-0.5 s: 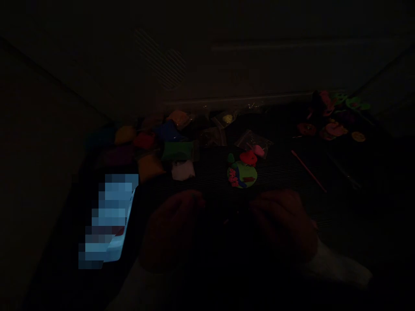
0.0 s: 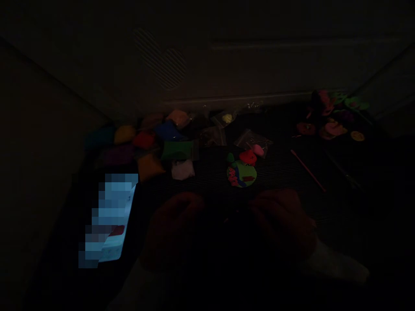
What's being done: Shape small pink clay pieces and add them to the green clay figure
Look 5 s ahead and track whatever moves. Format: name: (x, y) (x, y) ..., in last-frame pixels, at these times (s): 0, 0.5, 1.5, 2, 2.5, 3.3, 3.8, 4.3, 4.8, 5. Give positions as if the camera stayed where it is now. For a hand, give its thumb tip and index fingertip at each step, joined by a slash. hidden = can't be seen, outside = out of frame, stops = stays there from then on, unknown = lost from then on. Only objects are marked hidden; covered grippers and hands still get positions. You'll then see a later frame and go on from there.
right hand: (257, 211)/(252, 203) (257, 211)/(253, 203) (257, 211)/(253, 204) (258, 211)/(252, 204) (257, 211)/(252, 204) (257, 212)/(253, 203) (257, 212)/(253, 203) (260, 218)/(256, 210) (261, 223)/(258, 211) (264, 224)/(260, 213)

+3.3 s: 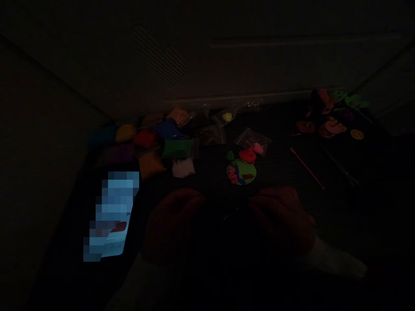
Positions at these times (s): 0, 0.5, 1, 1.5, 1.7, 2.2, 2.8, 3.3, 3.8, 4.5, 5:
left hand: (203, 198)/(198, 198) (206, 200)/(204, 201) (221, 213)/(219, 220) (219, 224)/(213, 211) (216, 224)/(207, 212) (213, 219)/(207, 200) (228, 237)/(221, 222) (229, 239)/(218, 210) (229, 238)/(219, 213) (231, 241)/(220, 215) (225, 233)/(215, 210)
right hand: (256, 209)/(252, 200) (256, 209)/(252, 200) (260, 215)/(256, 207) (260, 220)/(257, 208) (263, 220)/(259, 209) (275, 213)/(269, 203) (240, 249)/(237, 234) (235, 247)/(235, 234) (236, 244)/(234, 232) (235, 245)/(234, 233) (240, 250)/(239, 245)

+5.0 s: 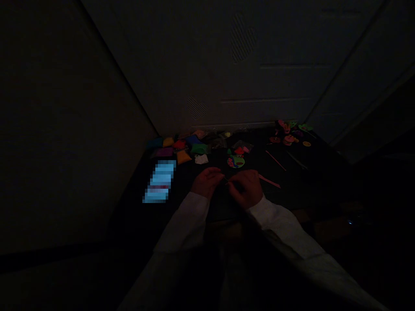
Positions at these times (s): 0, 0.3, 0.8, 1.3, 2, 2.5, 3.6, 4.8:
left hand: (224, 176)/(219, 171) (224, 176)/(220, 172) (226, 178)/(221, 173) (224, 175)/(219, 172) (220, 173)/(215, 170) (215, 166)/(210, 163) (214, 164)/(214, 160) (215, 169)/(216, 167)
right hand: (231, 185)/(231, 182) (233, 184)/(232, 182) (230, 183)/(230, 177) (232, 182)/(229, 180) (256, 164)/(251, 176) (253, 168)/(252, 168) (287, 168)/(279, 163) (250, 173)/(247, 171)

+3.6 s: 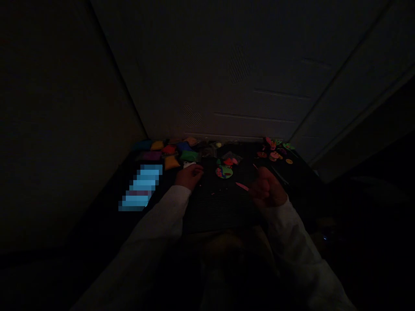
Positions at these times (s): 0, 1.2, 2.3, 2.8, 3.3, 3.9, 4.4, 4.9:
small pink clay piece: (213, 194) (213, 194) hidden hidden (221, 200) (217, 199) hidden hidden
left hand: (203, 174)/(203, 170) (203, 178)/(204, 177) stops
right hand: (270, 184)/(264, 179) (237, 185)/(235, 183) (233, 181)/(228, 177) (229, 192)/(229, 190) (220, 200)/(226, 196) (223, 211)/(219, 197) (219, 215)/(214, 202) (216, 213)/(213, 199)

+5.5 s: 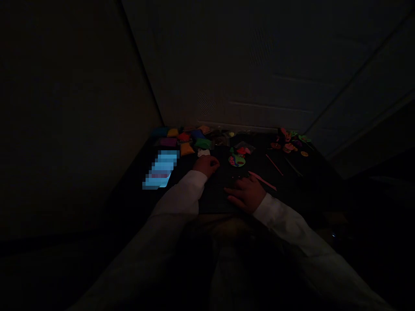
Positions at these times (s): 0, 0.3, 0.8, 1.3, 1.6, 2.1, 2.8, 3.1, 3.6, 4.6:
right hand: (230, 199)/(225, 189) (232, 198)/(228, 189) (232, 203)/(227, 189) (231, 204)/(225, 190) (235, 205)/(230, 190) (234, 208)/(229, 192) (230, 201)/(228, 184) (238, 199)/(233, 185) stops

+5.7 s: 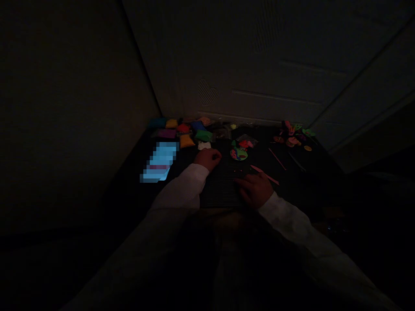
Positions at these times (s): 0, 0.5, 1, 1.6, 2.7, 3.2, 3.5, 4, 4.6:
right hand: (241, 189)/(235, 180) (240, 191)/(234, 182) (239, 190)/(234, 182) (242, 187)/(235, 181) (240, 183)/(235, 180) (241, 188)/(235, 182) (240, 189)/(235, 182) (240, 183)/(237, 181) (240, 176)/(239, 174)

